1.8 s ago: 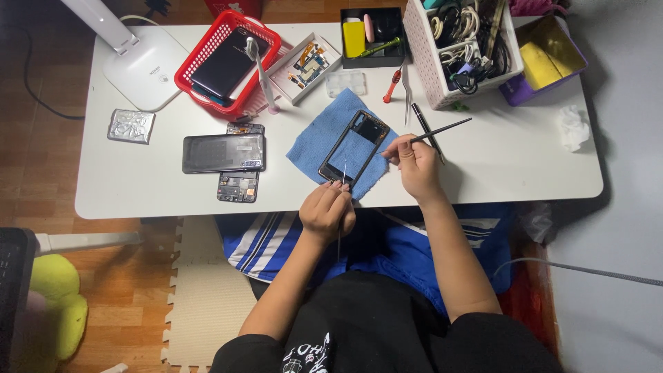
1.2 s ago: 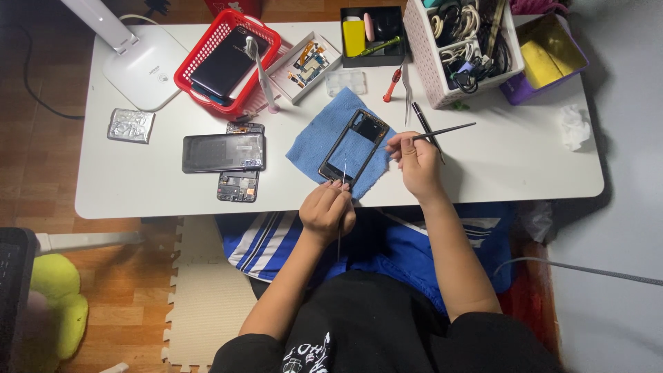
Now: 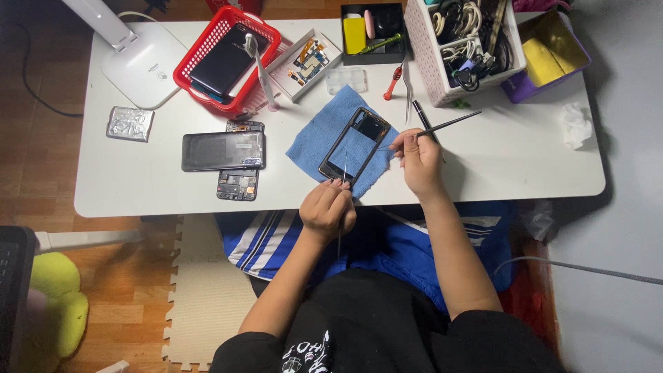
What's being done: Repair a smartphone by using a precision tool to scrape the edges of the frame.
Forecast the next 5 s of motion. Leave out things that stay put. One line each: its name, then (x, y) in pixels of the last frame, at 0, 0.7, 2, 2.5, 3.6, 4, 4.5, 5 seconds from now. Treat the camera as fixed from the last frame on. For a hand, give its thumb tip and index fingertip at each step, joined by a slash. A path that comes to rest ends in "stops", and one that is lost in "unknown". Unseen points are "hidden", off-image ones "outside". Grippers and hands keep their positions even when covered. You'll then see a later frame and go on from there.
black-handled precision scraper: (430, 130) (427, 134) (428, 130) (425, 132) (417, 133) (417, 135) (421, 132) (415, 133)
right hand: (412, 130)/(398, 145) (404, 133)/(388, 139) (406, 133)/(391, 145) (400, 133)/(385, 143) (389, 140)/(378, 150) (390, 138)/(379, 148) (396, 137)/(384, 149) (390, 139)/(379, 149)

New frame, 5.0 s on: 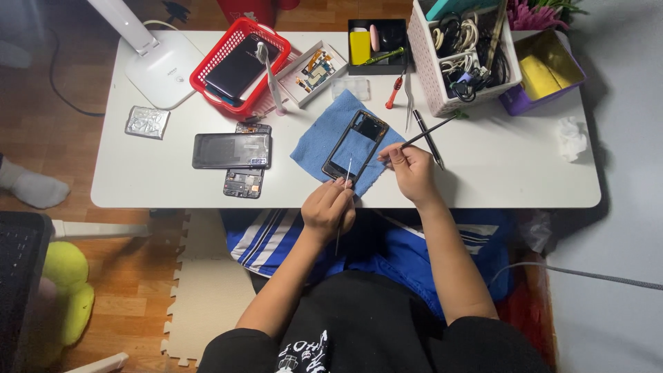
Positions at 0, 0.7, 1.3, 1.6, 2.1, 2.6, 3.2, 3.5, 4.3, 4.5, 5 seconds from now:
right hand: (389, 144)/(379, 154) (381, 151)/(375, 159) (378, 155)/(372, 164) (376, 158)/(371, 167) (377, 155)/(372, 166) (380, 154)/(375, 164) (377, 158)/(371, 168) stops

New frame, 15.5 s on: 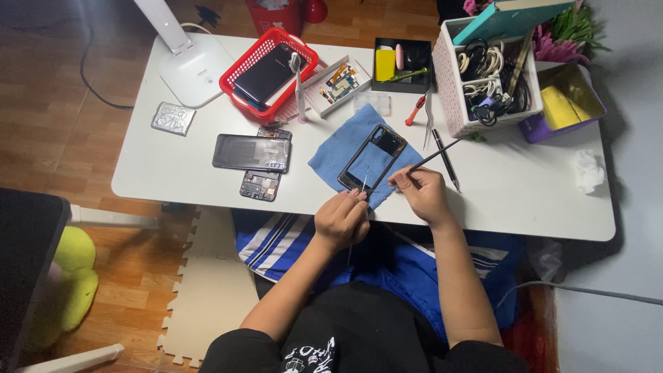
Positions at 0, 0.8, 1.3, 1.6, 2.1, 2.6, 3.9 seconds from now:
black-handled precision scraper: (421, 164) (423, 162) (424, 163) (434, 165) (405, 194) (395, 195) (395, 194)
thin dark precision pick: (356, 219) (357, 217) (358, 218) (334, 216) (293, 210) (289, 193) (298, 196)
left hand: (373, 214)/(366, 204) (373, 215)/(367, 204) (371, 213)/(368, 205) (342, 207)/(352, 196) (323, 189)/(323, 195) (313, 172)/(315, 192) (325, 176)/(323, 196)
right hand: (394, 172)/(389, 181) (396, 171)/(391, 180) (395, 173)/(391, 182) (403, 173)/(399, 179) (385, 184)/(369, 184) (375, 186)/(367, 184) (375, 184)/(366, 184)

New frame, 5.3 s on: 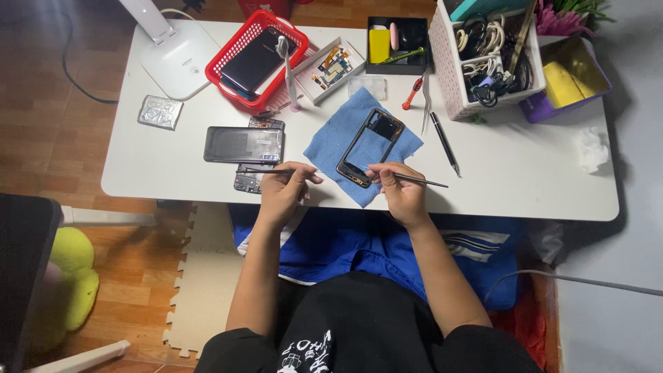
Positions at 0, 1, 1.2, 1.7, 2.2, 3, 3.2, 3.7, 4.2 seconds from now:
black-handled precision scraper: (405, 177) (395, 180) (395, 179) (394, 179) (393, 179) (394, 179) (394, 179) (391, 178) (429, 188)
thin dark precision pick: (285, 171) (285, 171) (285, 170) (285, 171) (286, 171) (292, 174) (290, 174) (324, 200) (426, 184)
left hand: (307, 166)/(315, 170) (313, 163)/(318, 167) (313, 163)/(318, 167) (313, 161)/(317, 166) (315, 162)/(318, 166) (318, 165)/(320, 170) (316, 164)/(320, 170) (340, 179)/(350, 168) (425, 204)/(440, 167)
right hand: (384, 167)/(370, 169) (370, 170)/(362, 170) (370, 169)/(362, 169) (369, 169)/(361, 170) (369, 169)/(361, 171) (370, 168)/(362, 170) (371, 169)/(362, 170) (377, 175)/(373, 167) (413, 228)/(425, 188)

